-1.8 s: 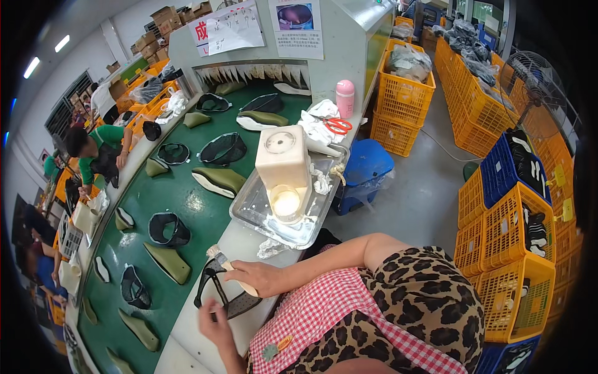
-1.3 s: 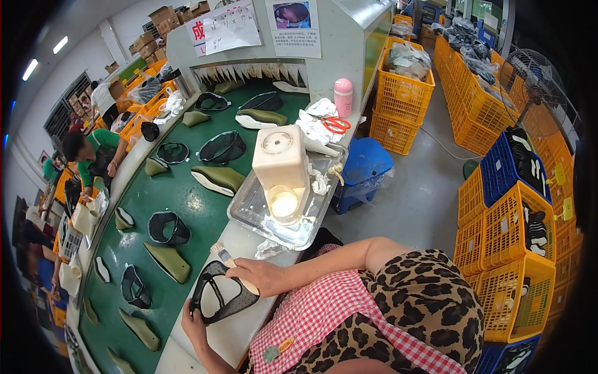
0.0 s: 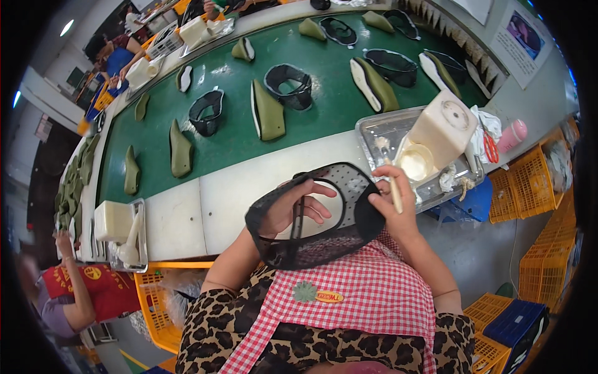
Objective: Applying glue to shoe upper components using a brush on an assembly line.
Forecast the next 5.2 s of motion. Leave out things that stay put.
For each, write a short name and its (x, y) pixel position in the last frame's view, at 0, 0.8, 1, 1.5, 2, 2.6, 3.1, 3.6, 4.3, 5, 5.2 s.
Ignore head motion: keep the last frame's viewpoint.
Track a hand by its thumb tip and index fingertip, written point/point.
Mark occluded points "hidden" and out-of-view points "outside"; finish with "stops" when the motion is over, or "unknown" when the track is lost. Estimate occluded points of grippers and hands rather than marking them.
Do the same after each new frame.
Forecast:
wooden-handled glue brush: (392, 184) (397, 193) (429, 179) (423, 183) (427, 187) (429, 203) (423, 212) (421, 207) (402, 217) (409, 189) (408, 184)
black dotted mesh shoe upper: (315, 215) (309, 232) (303, 222) (319, 200) (329, 200) (328, 189) (331, 190) (326, 188) (337, 175) (360, 173) (347, 172)
left hand: (308, 178)/(325, 174) (347, 200)/(360, 194) (342, 202)/(352, 199) (362, 192)/(365, 197) (375, 192)/(372, 194) (368, 165)/(373, 166) (367, 160)/(374, 161) (359, 157)/(368, 157) (355, 130)/(363, 122) (360, 150)/(356, 124) (345, 144)/(366, 152)
right hand: (370, 199)/(378, 171) (381, 194)/(382, 176) (420, 173)/(418, 161) (418, 183)/(419, 178) (419, 187)/(420, 180) (421, 201)/(423, 193) (416, 210)/(417, 204) (414, 205)/(416, 199) (393, 215)/(395, 207) (390, 197)/(404, 179) (391, 190)/(404, 173)

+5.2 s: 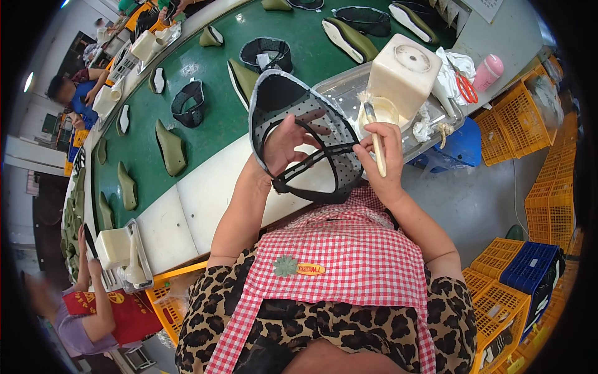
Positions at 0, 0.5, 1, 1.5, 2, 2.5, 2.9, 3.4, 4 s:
wooden-handled glue brush: (376, 137) (384, 125) (360, 154) (360, 148) (364, 158) (351, 177) (354, 195) (361, 164) (377, 161)
black dotted mesh shoe upper: (306, 138) (307, 123) (287, 115) (289, 117) (296, 137) (300, 155) (295, 160) (286, 168) (244, 122)
left hand: (294, 111)/(323, 114) (286, 103)/(317, 102) (260, 97)/(302, 95) (260, 100)/(306, 99) (268, 128)/(318, 116) (273, 146)/(313, 120) (294, 149)/(307, 116) (256, 160)/(313, 123) (208, 120)/(257, 90)
right hand: (359, 148)/(368, 127) (373, 128)/(371, 115) (354, 155)/(352, 145) (352, 149)/(350, 138) (356, 159)/(354, 150) (344, 180)/(337, 173) (345, 202)/(335, 197) (351, 169)/(345, 163) (370, 167)/(361, 153)

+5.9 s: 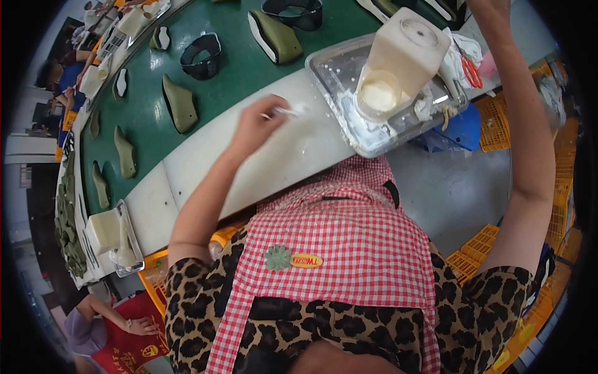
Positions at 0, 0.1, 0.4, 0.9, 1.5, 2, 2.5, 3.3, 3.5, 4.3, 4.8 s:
wooden-handled glue brush: hidden hidden hidden (513, 14) outside (400, 11) outside (340, 158) (355, 128) (396, 140) (386, 129)
black dotted mesh shoe upper: hidden hidden outside outside outside (358, 9) outside stops
crumpled white rag: (292, 111) (262, 69) outside (291, 20) (345, 36) (225, 67) (316, 221) (314, 119) stops
left hand: (293, 117)/(295, 107) (255, 79)/(260, 66) outside (285, 12)/(285, 10) (335, 29)/(341, 24) (211, 71)/(212, 54) (299, 236)/(305, 223) (179, 299)/(179, 295) (206, 277)/(205, 273) (171, 299)/(164, 297) (172, 282)/(169, 281)

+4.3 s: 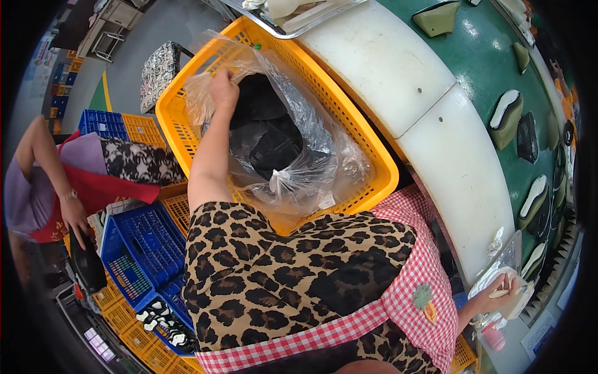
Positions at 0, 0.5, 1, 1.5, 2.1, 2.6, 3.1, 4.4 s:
wooden-handled glue brush: (505, 292) (510, 285) (512, 282) (510, 276) (536, 216) (551, 200) (540, 250) (522, 305)
black dotted mesh shoe upper: hidden hidden (232, 79) (482, 148) (504, 162) (532, 202) (508, 245) (506, 238)
black dotted mesh shoe upper: hidden hidden (233, 87) (476, 148) (497, 163) (511, 146) stops
left hand: (231, 83)/(230, 72) (247, 80)/(244, 76) (179, 59)/(182, 48) (479, 126)/(498, 116) (491, 127)/(500, 126) (547, 165)/(544, 161) (510, 257)/(509, 250) (510, 261)/(503, 264)
right hand: (503, 276)/(514, 277) (503, 277)/(516, 279) (508, 265)/(520, 267) (503, 269)/(513, 269) (521, 210)/(539, 208) (540, 201)/(552, 198) (530, 249)/(540, 248) (524, 299)/(525, 295)

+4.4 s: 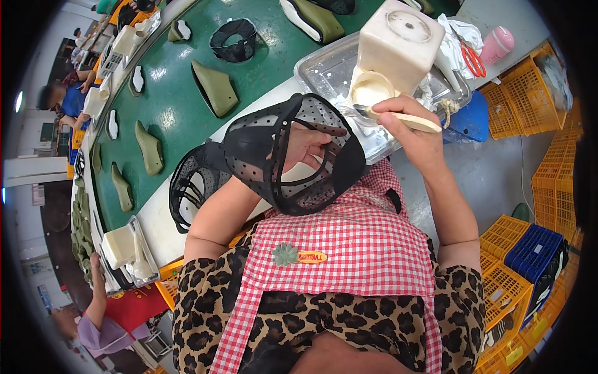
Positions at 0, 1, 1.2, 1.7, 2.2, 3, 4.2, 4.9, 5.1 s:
wooden-handled glue brush: (392, 117) (398, 135) (411, 135) (394, 141) (385, 140) (362, 156) (369, 162) (376, 139) (362, 139)
black dotted mesh shoe upper: (292, 152) (281, 151) (283, 140) (277, 139) (278, 134) (302, 133) (287, 118) (255, 121) (258, 118)
left hand: (327, 137)/(339, 135) (303, 103)/(318, 93) (307, 97)/(321, 88) (295, 95)/(310, 86) (289, 85)/(306, 74) (274, 94)/(270, 65) (257, 95)/(290, 82) (217, 106)/(268, 103) (215, 105)/(277, 99)
right hand: (380, 117)/(378, 110) (388, 134)/(388, 128) (397, 131)/(398, 124) (385, 140)/(388, 130) (372, 139)/(375, 130) (345, 149)/(350, 139) (361, 161)/(360, 150) (362, 138)/(361, 130) (347, 137)/(345, 125)

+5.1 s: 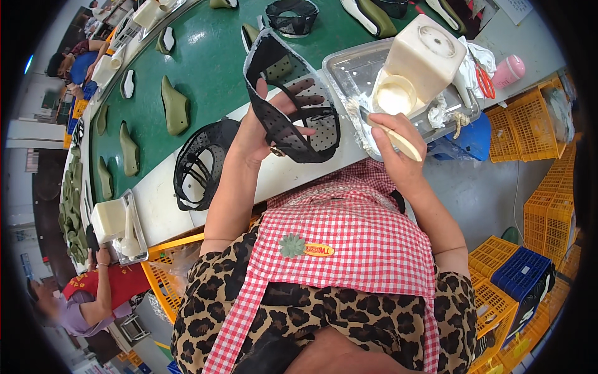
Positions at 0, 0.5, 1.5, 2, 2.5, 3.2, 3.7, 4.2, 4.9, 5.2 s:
wooden-handled glue brush: (388, 132) (368, 148) (361, 158) (368, 180) (364, 138) (272, 137) (285, 86) (336, 46) (354, 120) (341, 119)
black dotted mesh shoe upper: (292, 97) (287, 93) (307, 150) (305, 147) (272, 130) (285, 157) (302, 140) (294, 113) (205, 58) (205, 58)
black dotted mesh shoe upper: (202, 165) (202, 165) (202, 165) (202, 165) (202, 165) (202, 165) (202, 165) (202, 165) (202, 165) (196, 176)
left hand: (256, 74)/(309, 84) (247, 74)/(309, 80) (308, 140)/(335, 118) (305, 139)/(322, 109) (262, 138)/(298, 90) (289, 121)/(305, 115) (292, 153)/(299, 137) (259, 127)/(267, 121) (196, 104)/(195, 101) (184, 171)/(185, 161)
right hand: (374, 128)/(375, 117) (361, 147)/(360, 137) (351, 159)/(347, 151) (353, 189)/(345, 183) (355, 143)/(348, 135) (294, 148)/(268, 151) (300, 113)/(272, 102) (332, 71)/(310, 55) (348, 122)/(337, 114) (337, 127)/(325, 119)

